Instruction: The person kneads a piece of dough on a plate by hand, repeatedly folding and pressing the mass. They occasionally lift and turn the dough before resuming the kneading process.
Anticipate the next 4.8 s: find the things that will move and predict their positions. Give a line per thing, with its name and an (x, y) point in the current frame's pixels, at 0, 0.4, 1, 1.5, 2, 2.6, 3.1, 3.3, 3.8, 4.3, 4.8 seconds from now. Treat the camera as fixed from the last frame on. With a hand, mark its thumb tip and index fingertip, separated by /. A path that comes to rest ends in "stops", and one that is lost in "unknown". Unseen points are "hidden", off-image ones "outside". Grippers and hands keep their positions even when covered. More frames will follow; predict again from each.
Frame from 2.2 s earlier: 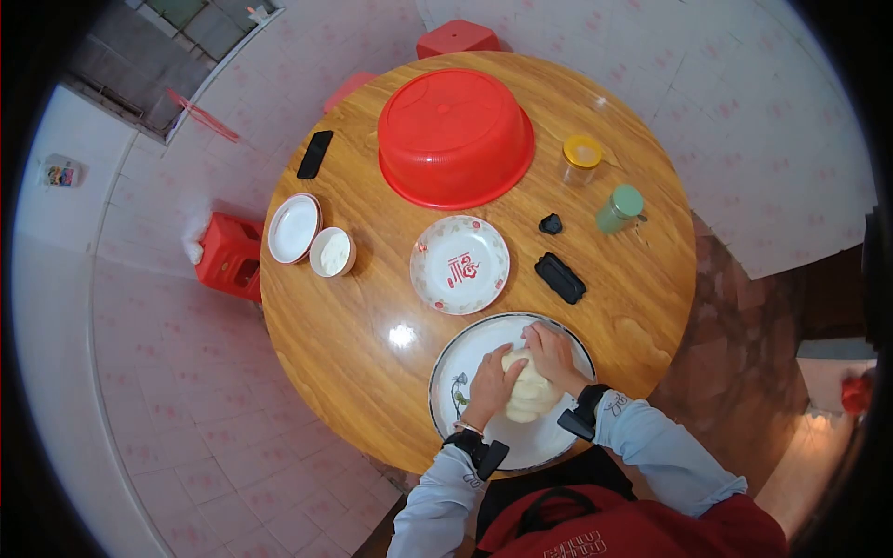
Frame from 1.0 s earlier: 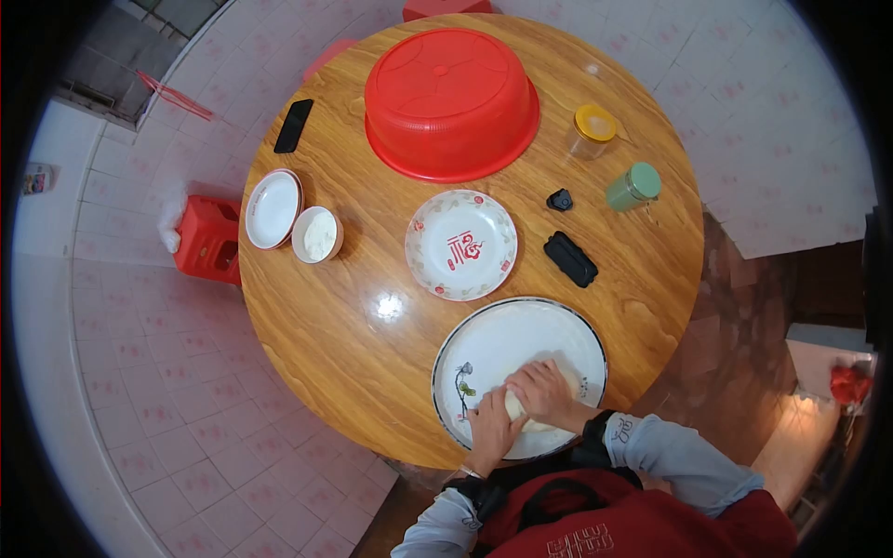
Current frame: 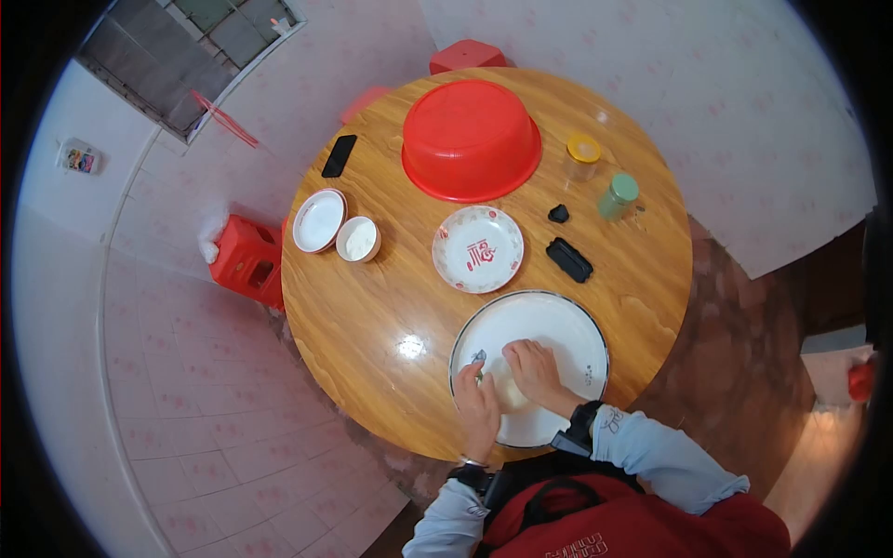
lump of pale dough: (512, 389) (508, 374) (517, 377) (518, 406) (512, 409) (519, 403) (528, 401) (540, 399) (532, 405) (518, 393) (526, 396)
left hand: (495, 380)/(485, 363) (500, 371)/(494, 353) (495, 338)/(494, 328) (504, 383)/(502, 371) (499, 401)/(490, 381) (491, 372)/(486, 366) (477, 391)/(479, 389) (498, 402)/(504, 397) (521, 402)/(512, 393) (492, 385)/(486, 374) (483, 383)/(479, 374)
right hand: (505, 355)/(506, 354) (504, 363)/(501, 348) (497, 330)/(500, 332) (503, 382)/(504, 380) (494, 403)/(493, 393) (492, 362)/(494, 363) (526, 355)/(521, 369) (533, 350)/(528, 370) (520, 393)/(514, 382) (488, 374)/(484, 368) (485, 357)/(492, 365)

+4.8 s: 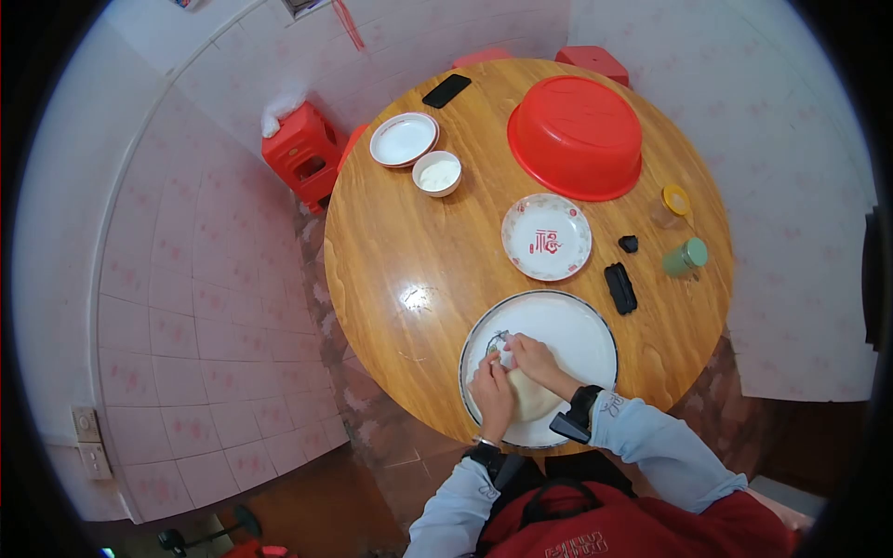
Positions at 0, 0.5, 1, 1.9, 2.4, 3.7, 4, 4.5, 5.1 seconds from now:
lump of pale dough: (530, 393) (538, 413) (532, 395) (544, 399) (531, 408) (529, 402) (534, 381) (535, 392) (527, 379)
left hand: (499, 363)/(498, 353) (528, 414)/(526, 395) (512, 381)/(509, 359) (514, 388)/(517, 384) (516, 403)/(508, 388) (529, 421)/(516, 385) (534, 396)/(525, 371) (515, 395)/(510, 383) (500, 338)/(497, 331)
right hand: (509, 339)/(510, 350) (531, 401)/(528, 392) (513, 365)/(512, 357) (565, 357)/(554, 367) (527, 399)/(528, 386) (539, 366)/(531, 374) (531, 336)/(533, 347) (515, 389)/(514, 374) (508, 323)/(509, 322)

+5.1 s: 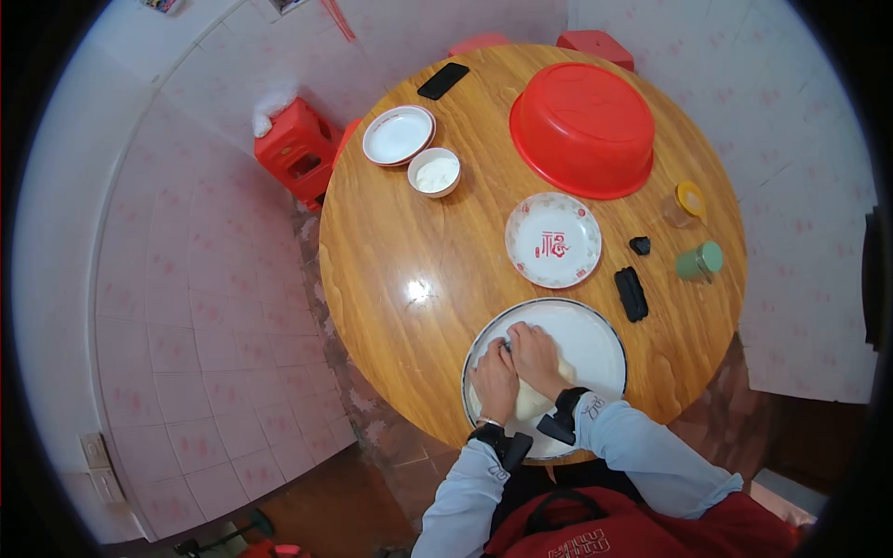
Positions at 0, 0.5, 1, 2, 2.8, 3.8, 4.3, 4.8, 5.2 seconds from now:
lump of pale dough: (533, 392) (545, 413) (541, 402) (555, 439) (546, 413) (541, 378) (540, 405) (532, 384) (531, 402)
left hand: (505, 350)/(502, 342) (522, 413)/(513, 397) (515, 400)/(507, 381) (542, 464)/(533, 435) (531, 418)/(512, 396) (565, 411)/(515, 381) (544, 414)/(509, 390) (558, 409)/(507, 382) (545, 410)/(511, 386)
right hand: (513, 335)/(514, 332) (521, 411)/(523, 405) (510, 400)/(511, 394) (540, 439)/(543, 435) (522, 363)/(523, 365) (536, 313)/(533, 336) (509, 435)/(518, 431) (510, 319)/(516, 324) (518, 416)/(532, 417)

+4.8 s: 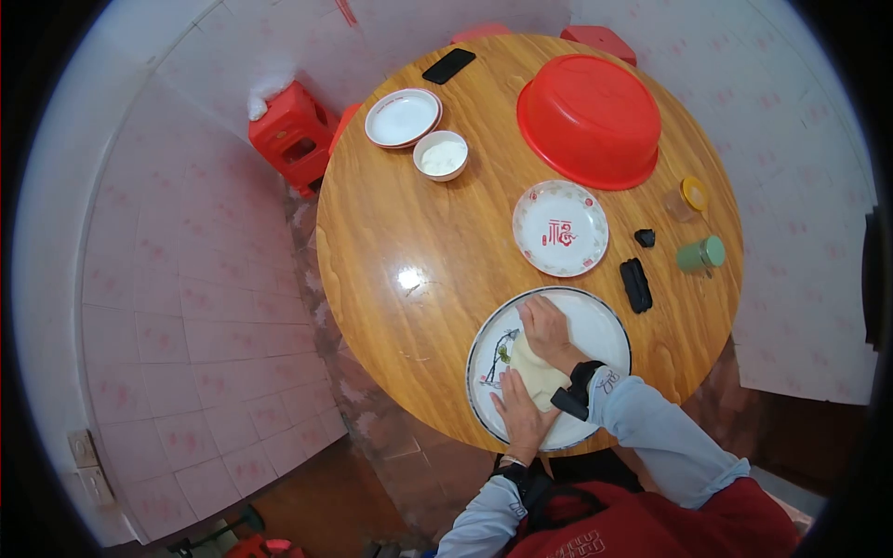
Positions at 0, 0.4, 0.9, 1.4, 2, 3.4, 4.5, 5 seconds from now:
lump of pale dough: (539, 374) (538, 392) (547, 375) (546, 380) (554, 382) (562, 399) (564, 400) (552, 381)
left hand: (564, 400)/(512, 372) (549, 401)/(516, 376) (561, 400)/(512, 373) (523, 371)/(506, 356) (538, 376)/(531, 361) (548, 406)/(543, 389) (537, 384)/(535, 367) (520, 375)/(516, 355)
right hand: (518, 307)/(524, 313) (528, 406)/(541, 408) (508, 353)/(515, 355) (525, 321)/(530, 334) (537, 381)/(540, 370) (544, 403)/(553, 403) (546, 389)/(550, 388) (526, 377)/(525, 363)

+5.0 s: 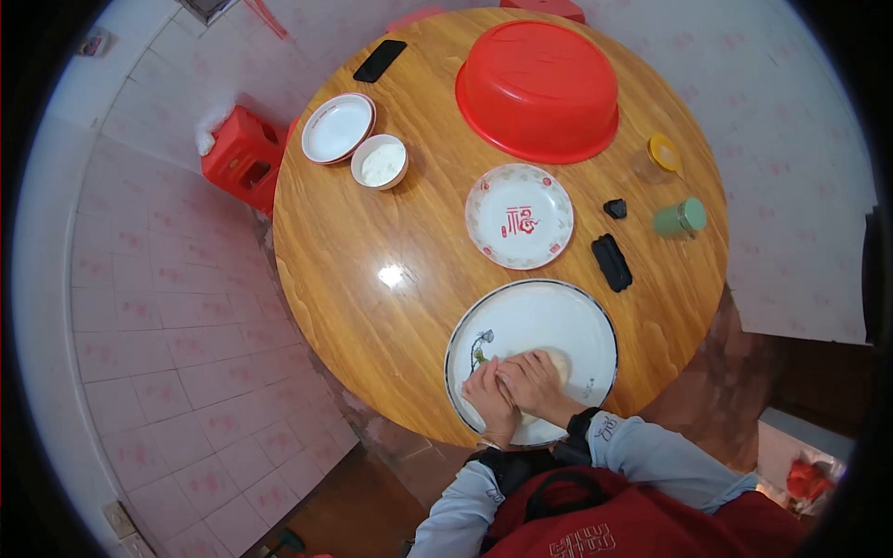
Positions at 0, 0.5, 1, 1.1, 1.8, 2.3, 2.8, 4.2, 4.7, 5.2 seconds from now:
lump of pale dough: (533, 381) (525, 382) (543, 405) (543, 408) (530, 382) (557, 374) (537, 388) (537, 403) (531, 389) (528, 383)
left hand: (499, 378)/(491, 359) (482, 342)/(474, 326) (523, 400)/(517, 380) (526, 409)/(516, 390) (496, 353)/(489, 342) (546, 356)/(545, 336) (514, 377)/(511, 360) (517, 396)/(513, 380) (494, 373)/(493, 358) (493, 342)/(492, 331)
right hand: (504, 380)/(501, 368) (485, 329)/(491, 331) (526, 404)/(527, 395) (528, 411)/(527, 399) (490, 345)/(499, 345) (555, 317)/(546, 332) (529, 375)/(532, 361) (526, 393)/(528, 387) (508, 374)/(505, 366) (500, 337)/(503, 338)

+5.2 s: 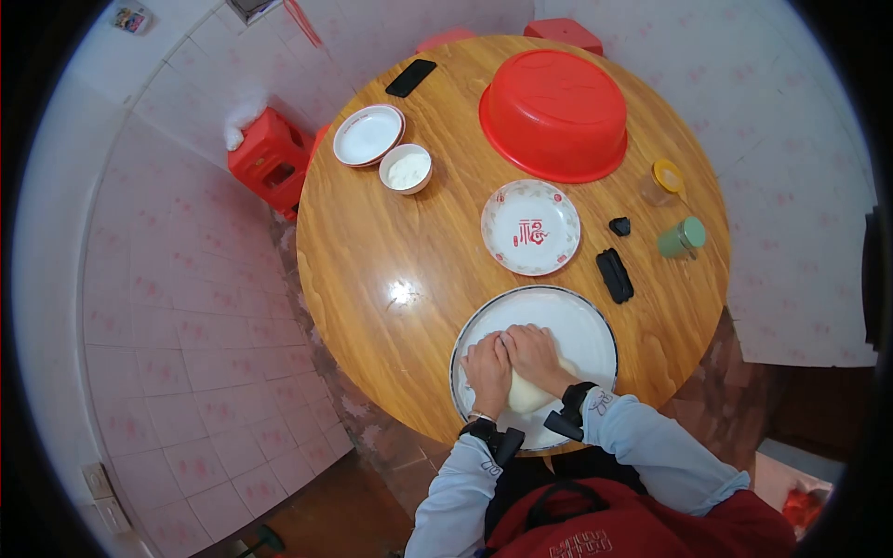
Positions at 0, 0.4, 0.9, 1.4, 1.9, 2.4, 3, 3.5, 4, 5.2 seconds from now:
lump of pale dough: (530, 384) (538, 398) (534, 385) (533, 393) (527, 373) (546, 415) (534, 394) (536, 385) (532, 383) (539, 395)
left hand: (500, 342)/(498, 333) (506, 392)/(505, 384) (502, 377)/(504, 371) (517, 397)/(514, 381) (497, 335)/(497, 329) (525, 411)/(517, 400) (509, 381)/(506, 372) (517, 373)/(512, 361) (503, 341)/(501, 335) (511, 363)/(506, 345)
right hand: (506, 337)/(509, 340) (559, 353)/(556, 359) (555, 337)/(548, 346) (527, 390)/(526, 380) (512, 322)/(518, 332) (555, 378)/(553, 380) (532, 375)/(531, 375) (523, 370)/(522, 359) (513, 332)/(515, 332) (514, 349)/(517, 345)

